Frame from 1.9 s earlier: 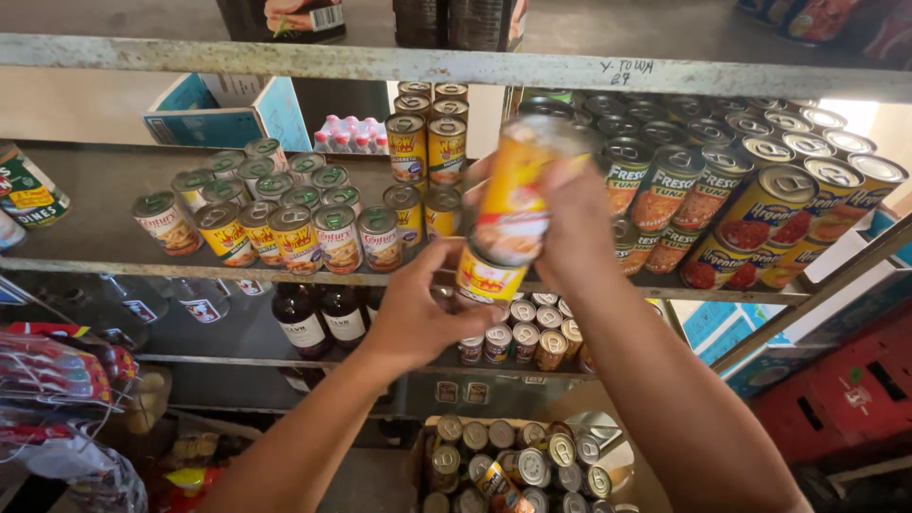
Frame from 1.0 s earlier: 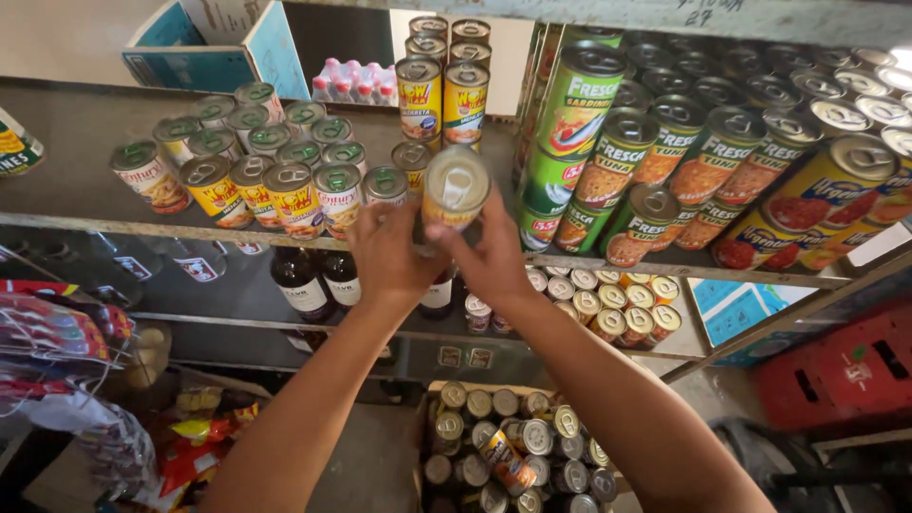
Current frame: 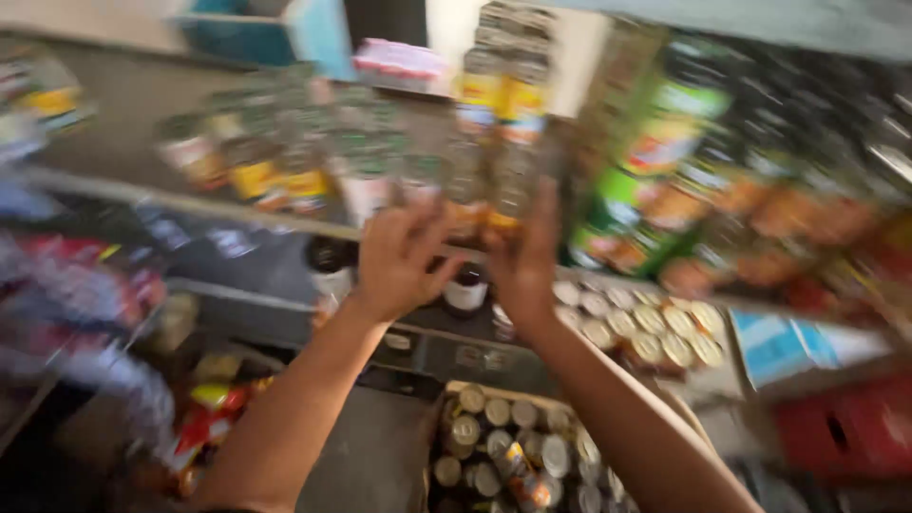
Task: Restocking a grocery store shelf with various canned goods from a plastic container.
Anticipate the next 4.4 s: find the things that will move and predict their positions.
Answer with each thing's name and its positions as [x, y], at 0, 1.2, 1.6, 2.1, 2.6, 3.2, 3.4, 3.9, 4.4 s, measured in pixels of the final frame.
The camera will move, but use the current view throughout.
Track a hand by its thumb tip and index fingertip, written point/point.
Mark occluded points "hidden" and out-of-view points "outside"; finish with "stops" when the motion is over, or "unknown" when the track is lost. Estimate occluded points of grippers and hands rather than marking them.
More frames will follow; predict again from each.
green Fresca tuna can: [687, 185] [687, 185] [687, 185] [716, 205] [896, 221] outside outside outside outside
green Fresca tuna can: [701, 259] [701, 259] [763, 287] [769, 307] outside outside outside outside outside
left hand: [440, 253]/[425, 206] [672, 308]/[689, 273] [754, 292]/[798, 244] [773, 254]/[807, 229] outside outside outside outside outside
right hand: [481, 236]/[534, 188] [706, 274]/[813, 249] [752, 315]/[851, 292] [785, 347]/[860, 305] outside unknown

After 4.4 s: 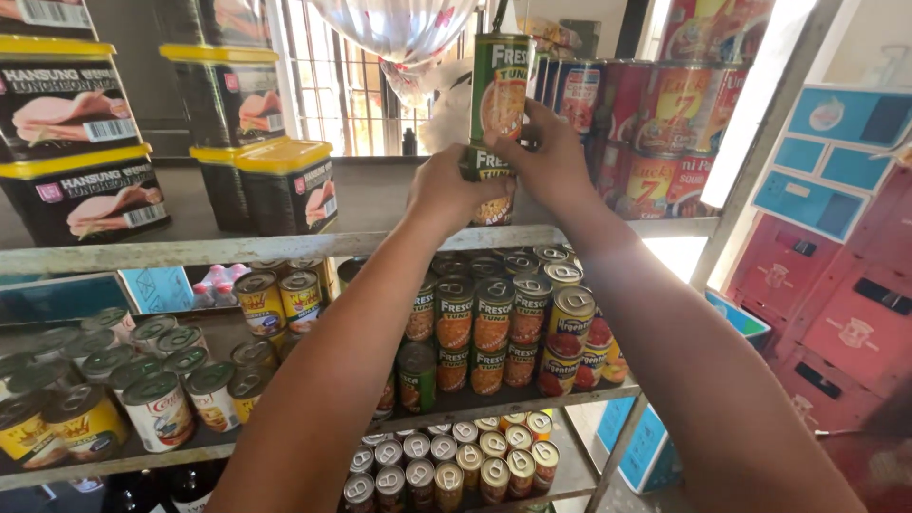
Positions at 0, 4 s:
left hand: [514, 188]/[482, 167] [378, 507]/[374, 477]

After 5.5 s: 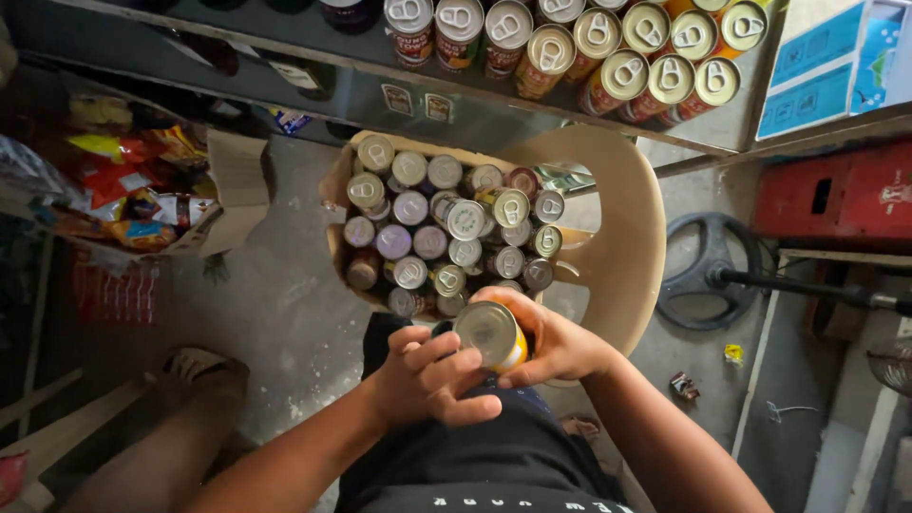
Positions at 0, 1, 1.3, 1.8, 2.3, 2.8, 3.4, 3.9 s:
yellow-orange Argentina can: [492, 338] [563, 295] [565, 294] [591, 306] [640, 337] [676, 262] hidden hidden
left hand: [487, 367]/[496, 403] [448, 270]/[433, 246] [434, 290]/[430, 266] [498, 284]/[498, 267] [635, 304]/[633, 257] [676, 301]/[706, 223] unknown
right hand: [505, 386]/[475, 299] [563, 289]/[554, 284] [574, 287]/[552, 290] [624, 289]/[558, 264] [667, 312]/[593, 295] [590, 294]/[622, 212] [764, 112]/outside unknown

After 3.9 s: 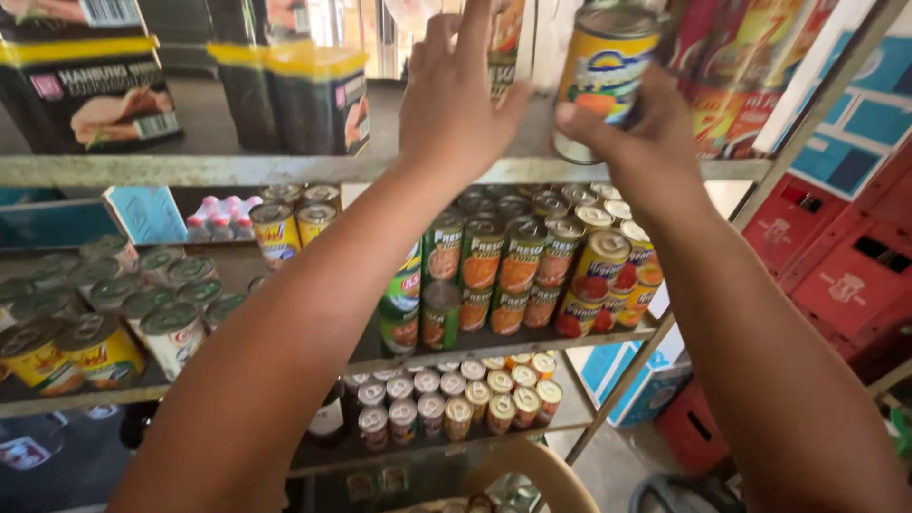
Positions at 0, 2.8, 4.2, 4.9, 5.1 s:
yellow-orange Argentina can: [603, 83] [566, 111] stops
Argentina corned beef can: [598, 265] hidden [607, 355] outside outside
left hand: [532, 81]/outside [454, 137]/[442, 130] [631, 382]/[619, 359] outside/[454, 500] outside
right hand: [566, 115]/[592, 72] [526, 136]/[552, 106] [596, 404]/[601, 356] outside [492, 511]/[494, 480]

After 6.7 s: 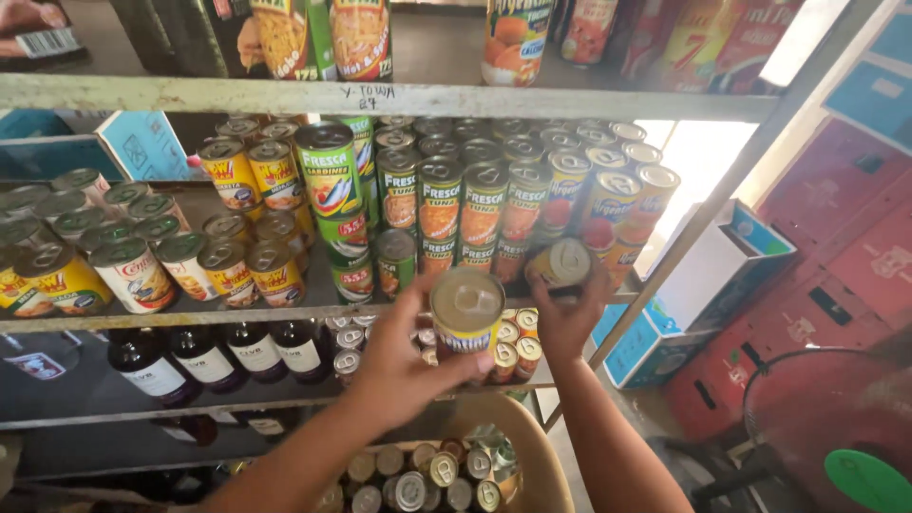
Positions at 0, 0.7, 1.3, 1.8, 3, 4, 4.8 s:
Argentina corned beef can: [467, 316] outside [451, 2] [453, 9] [456, 14] [498, 27] outside
Argentina corned beef can: [560, 266] outside outside outside outside outside outside
left hand: [487, 360]/[455, 277] [493, 2]/outside [481, 17]/outside [480, 18]/outside [468, 24]/outside [512, 34]/outside [536, 7]/outside
right hand: [531, 274]/[581, 249] outside outside outside [481, 62]/outside outside outside

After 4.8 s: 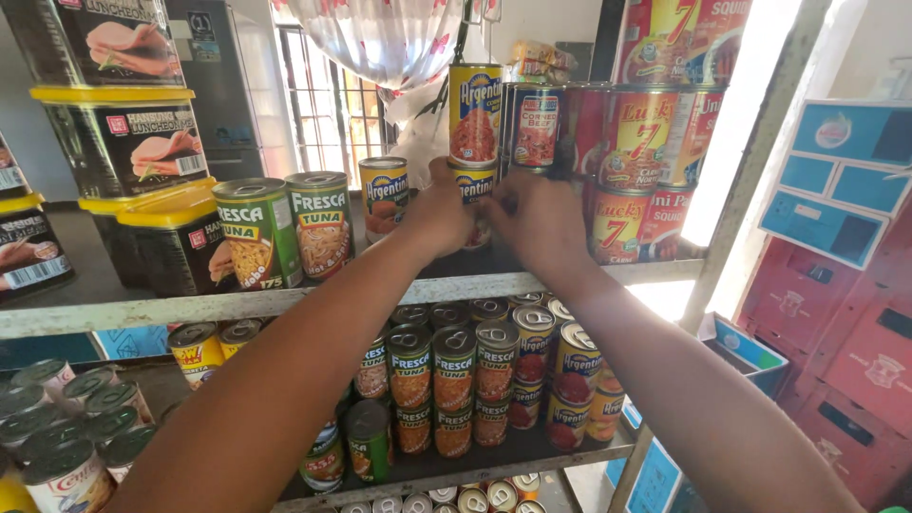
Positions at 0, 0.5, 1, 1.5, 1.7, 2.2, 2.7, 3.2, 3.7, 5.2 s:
Argentina corned beef can: [473, 202] [479, 183] [481, 180] [479, 175] [479, 173] [480, 170] [488, 160] hidden hidden hidden
Argentina corned beef can: [576, 365] [576, 365] [576, 365] [576, 365] [576, 365] [576, 365] [576, 365] [576, 365] [576, 365] [543, 490]
left hand: [476, 205]/[441, 166] [487, 194]/[445, 162] [496, 183]/[453, 153] [488, 185]/[450, 150] [492, 182]/[450, 149] [488, 185]/[453, 151] [492, 182]/[469, 165] [513, 322]/[513, 302] [553, 403]/[556, 365] [570, 501]/[529, 440]
right hand: [484, 206]/[499, 199] [479, 257]/[480, 245] [473, 255]/[464, 241] [467, 256]/[468, 253] [467, 257]/[466, 251] [467, 258]/[464, 255] [471, 255]/[468, 238] [539, 353]/[541, 336] [603, 415]/[627, 365] [575, 433]/[579, 408]

